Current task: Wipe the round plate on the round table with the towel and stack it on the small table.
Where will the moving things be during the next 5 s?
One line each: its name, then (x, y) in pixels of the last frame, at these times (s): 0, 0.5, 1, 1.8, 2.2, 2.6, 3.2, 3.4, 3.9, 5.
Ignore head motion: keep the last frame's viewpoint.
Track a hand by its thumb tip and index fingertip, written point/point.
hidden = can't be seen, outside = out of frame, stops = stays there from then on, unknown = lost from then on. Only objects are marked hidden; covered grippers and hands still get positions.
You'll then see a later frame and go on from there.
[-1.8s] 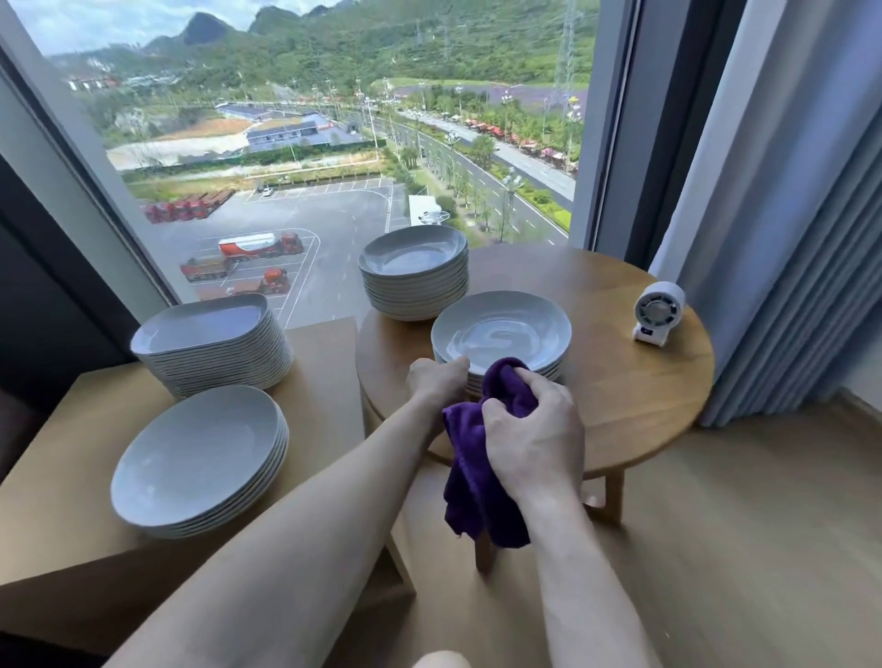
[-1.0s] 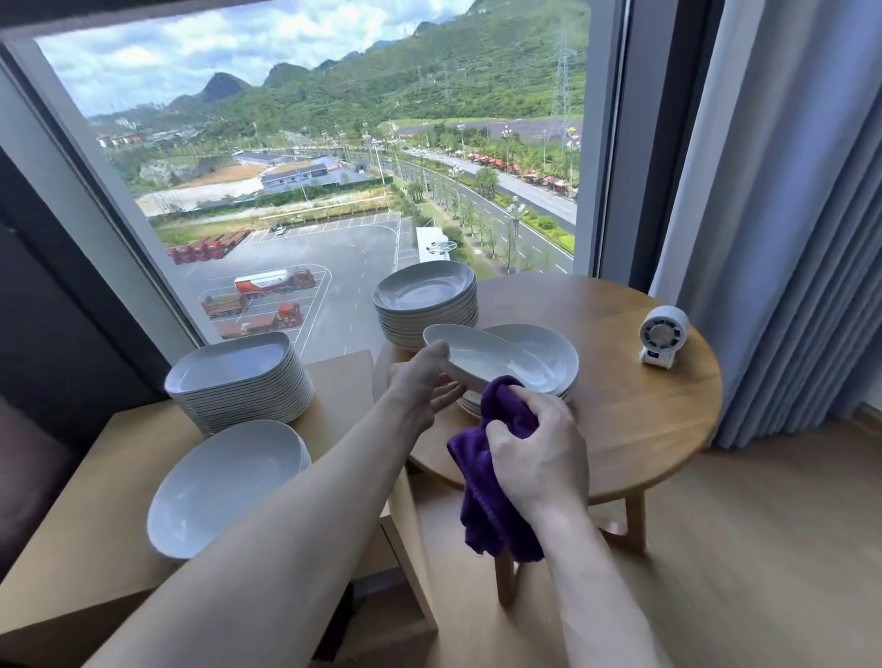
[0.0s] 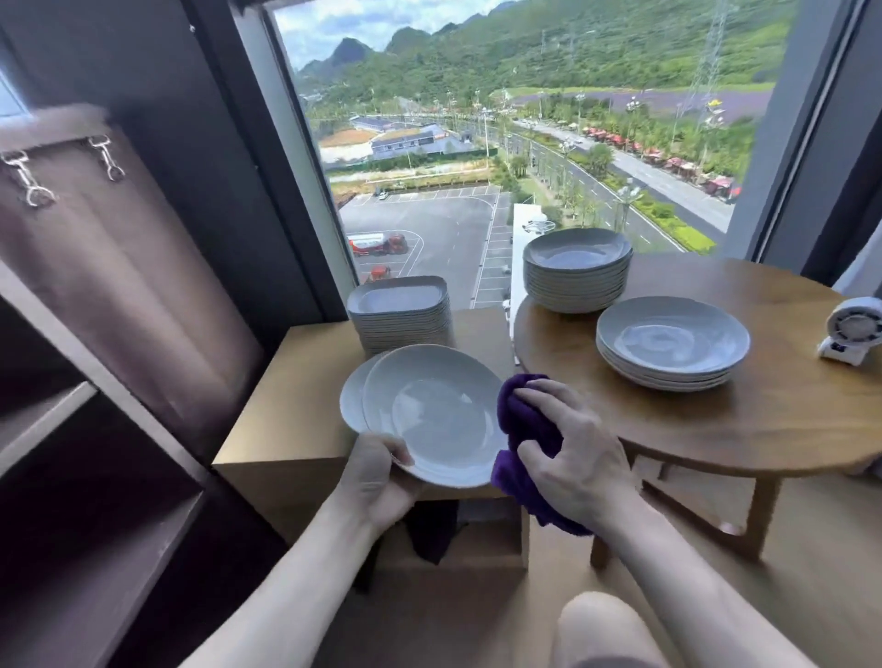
purple towel: (528, 448) (417, 551) (384, 604) (445, 606) (361, 635) (434, 546) (355, 632) (376, 578) (431, 577) (445, 598)
round white plate: (438, 415) (365, 502) (375, 531) (382, 544) (394, 536) (416, 562) (395, 541) (413, 574) (361, 527) (386, 555)
left hand: (412, 465)/(433, 401) (307, 488)/(352, 479) (315, 489)/(369, 494) (313, 486)/(373, 489) (317, 480)/(382, 492) (344, 493)/(397, 498) (328, 483)/(378, 496) (354, 498)/(399, 515) (293, 480)/(348, 491) (317, 487)/(366, 500)
right hand: (527, 444)/(514, 393) (399, 566)/(401, 499) (386, 635)/(376, 605) (416, 562)/(418, 530) (352, 646)/(338, 603) (425, 531)/(423, 492) (358, 651)/(347, 607) (380, 585)/(366, 547) (415, 572)/(414, 542) (429, 559)/(433, 530)

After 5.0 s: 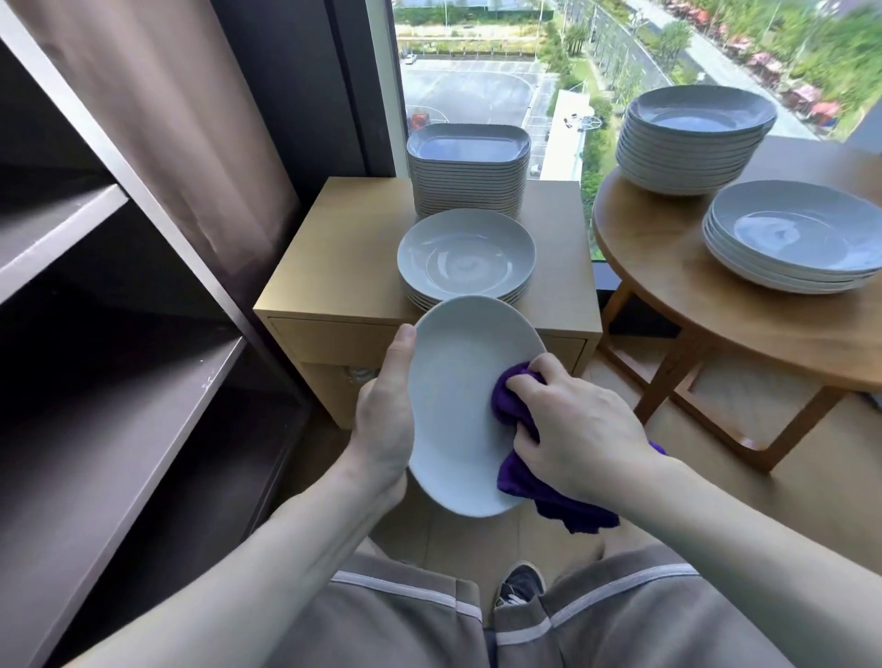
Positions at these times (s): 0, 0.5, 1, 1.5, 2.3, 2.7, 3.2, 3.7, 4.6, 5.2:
purple towel: (526, 455) (467, 456) (510, 460) (472, 425) (551, 363) (572, 361) (589, 354) (589, 347) (732, 316) (797, 318)
round white plate: (477, 405) (489, 400) (467, 388) (509, 432) (471, 388) (447, 334) (461, 271) (457, 257) (463, 249) (463, 249)
left hand: (410, 325)/(452, 350) (439, 329)/(476, 368) (408, 312)/(452, 348) (460, 339)/(497, 372) (428, 404)/(456, 360) (406, 389)/(422, 326) (440, 305)/(435, 274) (447, 300)/(413, 275) (657, 237)/(665, 227) (755, 256)/(728, 261)
right hand: (514, 417)/(516, 391) (471, 476)/(459, 438) (495, 448)/(486, 424) (481, 431)/(463, 393) (548, 347)/(552, 300) (569, 330)/(574, 286) (586, 320)/(590, 277) (588, 309)/(590, 271) (773, 255)/(789, 230) (878, 257)/outside

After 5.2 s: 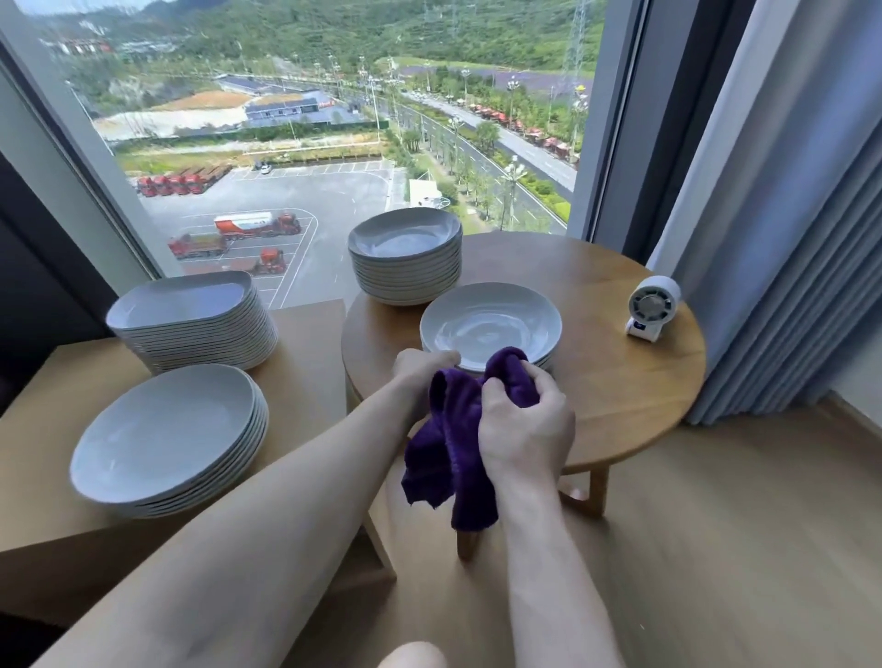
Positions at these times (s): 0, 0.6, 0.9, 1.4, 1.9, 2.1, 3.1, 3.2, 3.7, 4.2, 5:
purple towel: (462, 441) (459, 438) (446, 436) (270, 550) outside (146, 653) outside outside (187, 658) outside outside
round white plate: (491, 325) (484, 316) (429, 316) (198, 504) outside outside outside outside outside outside outside
left hand: (457, 363)/(447, 368) (446, 314)/(445, 317) (398, 335)/(401, 326) (143, 503)/(196, 469) outside/(36, 610) outside/(31, 625) outside/(103, 633) outside/(107, 619) outside/(66, 613) outside/(96, 624) outside/(67, 599)
right hand: (498, 373)/(511, 359) (497, 372)/(507, 359) (484, 374)/(495, 355) (268, 500)/(269, 449) outside/(111, 590) outside/(131, 599) outside outside outside/(168, 594) outside outside/(159, 640)

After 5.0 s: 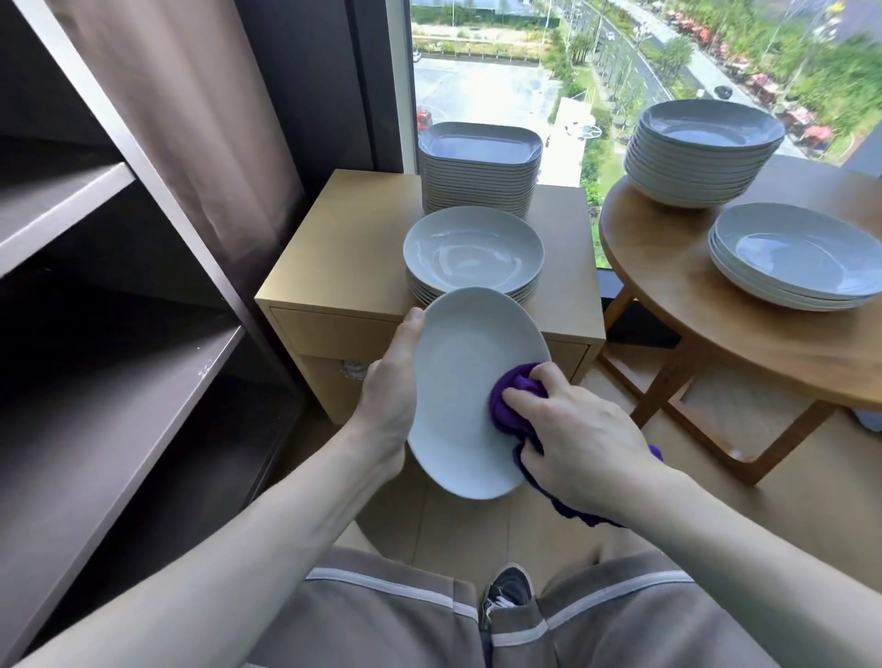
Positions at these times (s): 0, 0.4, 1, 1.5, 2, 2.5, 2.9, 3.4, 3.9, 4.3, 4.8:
purple towel: (518, 420) (464, 431) (489, 428) (494, 366) (533, 399) (471, 415) (540, 363) (577, 388) (614, 362) (618, 352) (618, 350)
round white plate: (478, 393) (503, 414) (468, 380) (517, 428) (485, 384) (514, 404) (513, 408) (462, 358) (481, 272) (467, 247) (466, 244)
left hand: (420, 308)/(462, 339) (464, 328)/(491, 368) (405, 295)/(446, 323) (458, 335)/(504, 353) (427, 302)/(468, 331) (464, 322)/(498, 357) (449, 323)/(503, 339) (412, 353)/(442, 337) (448, 311)/(451, 258) (437, 276)/(434, 242) (428, 280)/(406, 260)
right hand: (516, 435)/(506, 395) (476, 475)/(454, 432) (491, 460)/(475, 423) (508, 409)/(491, 364) (528, 419)/(524, 381) (473, 442)/(455, 400) (538, 382)/(536, 338) (563, 362)/(564, 311) (605, 328)/(608, 279) (608, 318)/(616, 271) (608, 318)/(614, 273)

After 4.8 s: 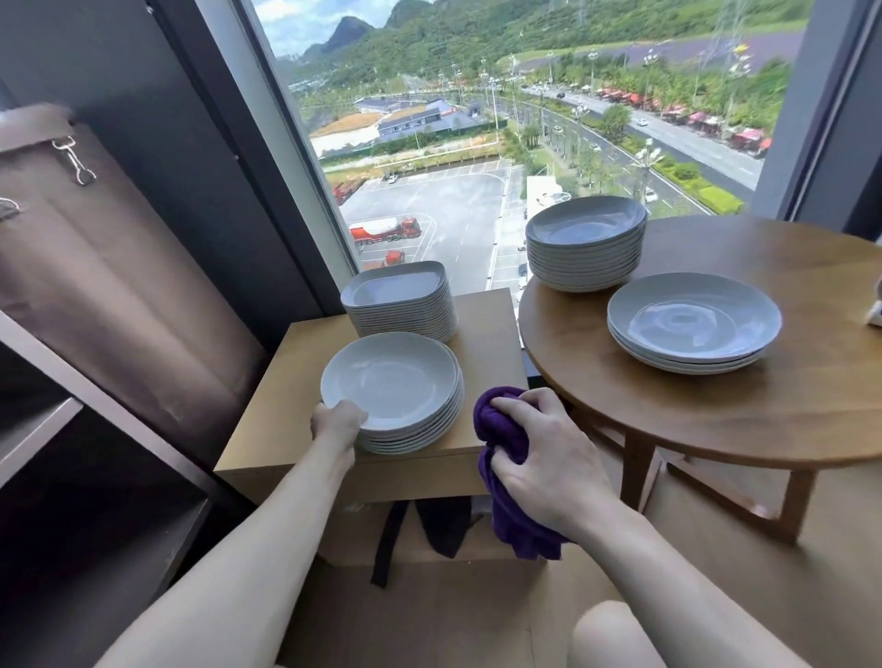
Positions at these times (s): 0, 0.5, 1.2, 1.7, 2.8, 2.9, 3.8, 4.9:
purple towel: (509, 475) (531, 465) (673, 426) (687, 421) (661, 404) (627, 420) (383, 579) (371, 608)
round white plate: (693, 317) (693, 317) (693, 317) (689, 315) (542, 346) (515, 373) (417, 525) (373, 527)
left hand: (359, 423)/(342, 405) (356, 394)/(311, 387) (618, 330)/(600, 341) (648, 354)/(634, 355) (512, 394)/(522, 359) (488, 417)/(508, 373) (339, 479)/(411, 501) (297, 472)/(364, 481)
right hand: (491, 445)/(490, 399) (514, 429)/(516, 384) (705, 368)/(719, 351) (732, 363)/(737, 350) (694, 359)/(677, 332) (646, 373)/(633, 340) (385, 635)/(367, 566) (362, 657)/(349, 597)

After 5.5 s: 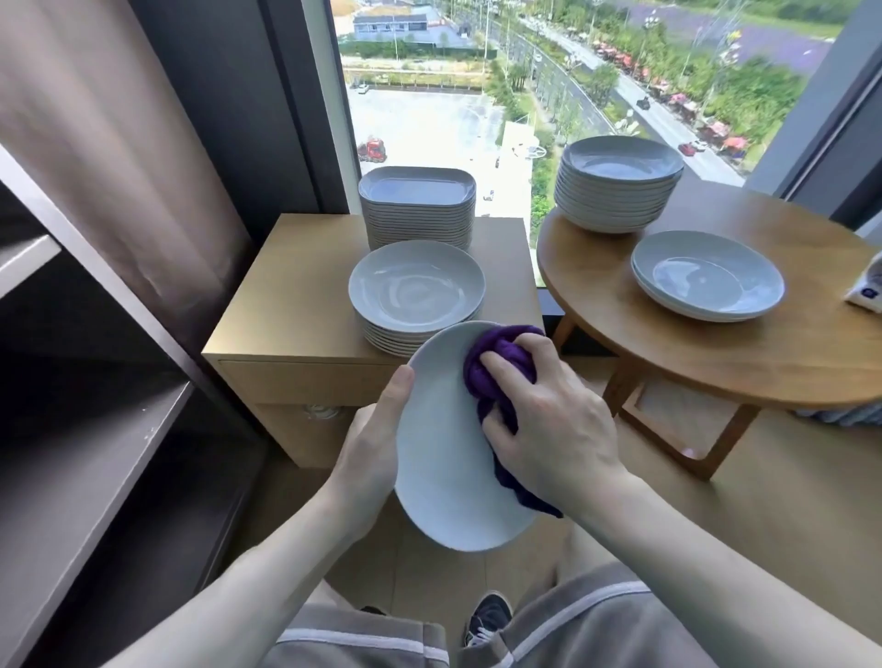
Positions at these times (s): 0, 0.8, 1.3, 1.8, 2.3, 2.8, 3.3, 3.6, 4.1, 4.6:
purple towel: (499, 393) (415, 448) (501, 438) (443, 533) (497, 439) (484, 551) (466, 440) (513, 477) (461, 542) (521, 403)
round white plate: (469, 435) (462, 424) (455, 432) (437, 432) (475, 452) (434, 422) (486, 465) (458, 438) (442, 415) (402, 375)
left hand: (409, 365)/(453, 377) (390, 352)/(436, 388) (400, 366)/(442, 380) (388, 354)/(427, 394) (415, 375)/(465, 390) (370, 352)/(417, 378) (417, 385)/(461, 394) (397, 370)/(447, 386) (376, 351)/(423, 376) (318, 335)/(363, 338)
right hand: (491, 416)/(491, 366) (412, 482)/(398, 439) (485, 420)/(486, 386) (418, 527)/(395, 482) (481, 418)/(482, 376) (440, 504)/(427, 480) (452, 436)/(447, 384) (486, 426)/(490, 400) (434, 512)/(405, 479) (517, 371)/(509, 326)

